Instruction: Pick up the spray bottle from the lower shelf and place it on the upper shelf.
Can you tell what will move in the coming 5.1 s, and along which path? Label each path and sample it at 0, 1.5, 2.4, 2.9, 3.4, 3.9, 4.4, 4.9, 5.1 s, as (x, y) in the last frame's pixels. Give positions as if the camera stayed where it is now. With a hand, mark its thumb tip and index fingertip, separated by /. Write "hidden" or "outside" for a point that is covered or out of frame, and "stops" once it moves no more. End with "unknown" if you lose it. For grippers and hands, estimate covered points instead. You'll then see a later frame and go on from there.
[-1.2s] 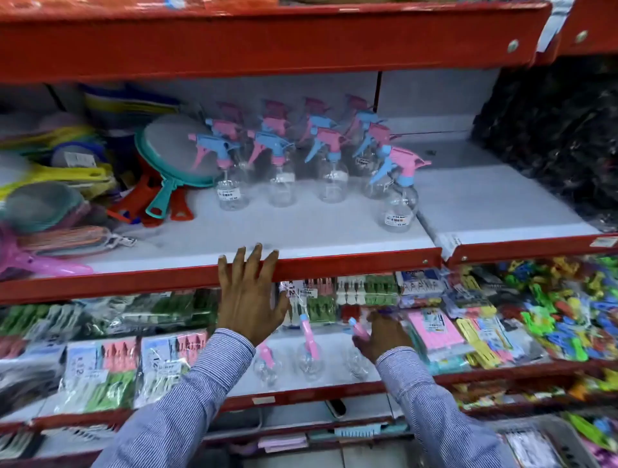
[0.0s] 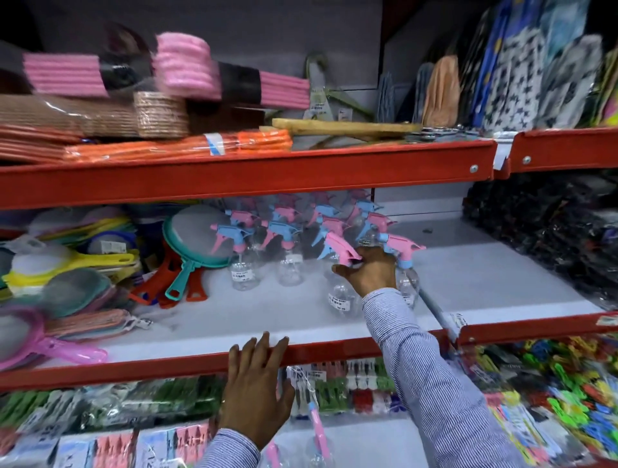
clear spray bottle with pink head and blue trigger: (320, 442) (318, 443) (289, 283) (288, 285) stops
clear spray bottle with pink head and blue trigger: (272, 456) (272, 456) (272, 456) (272, 456) (272, 456) (267, 451) (248, 425) (219, 285) (218, 289)
left hand: (289, 389)/(283, 344) (245, 385)/(239, 345) (244, 387)/(240, 348) (242, 391)/(241, 348) (229, 386)/(224, 343) (202, 389)/(200, 352) stops
right hand: (333, 268)/(345, 264) (311, 439)/(318, 422) (276, 275)/(290, 259) (285, 275)/(309, 234) (290, 294)/(301, 268) (252, 463)/(268, 431) (242, 409)/(270, 399) (209, 281)/(225, 272) (211, 280)/(228, 259)

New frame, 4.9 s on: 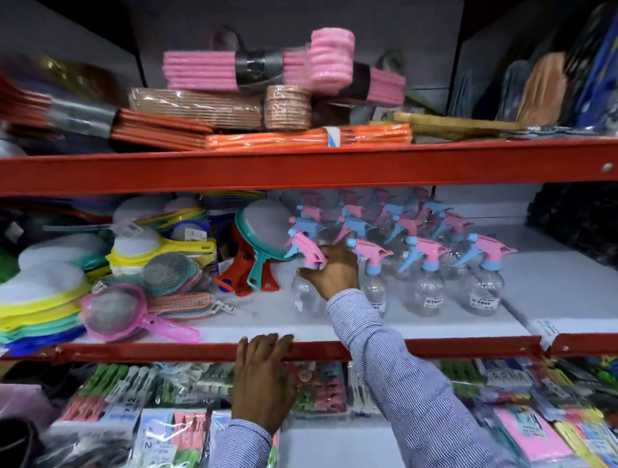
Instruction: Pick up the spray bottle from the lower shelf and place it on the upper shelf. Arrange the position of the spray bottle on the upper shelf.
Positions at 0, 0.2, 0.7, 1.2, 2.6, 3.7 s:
left hand: (293, 379)/(291, 343) (292, 376)/(291, 343) (294, 369)/(288, 332) (315, 315)/(301, 286) (367, 313)/(353, 285) (442, 314)/(428, 281)
right hand: (299, 271)/(313, 264) (299, 271)/(313, 252) (316, 278)/(324, 249) (324, 308)/(326, 299) (385, 306)/(384, 292) (451, 309)/(443, 287)

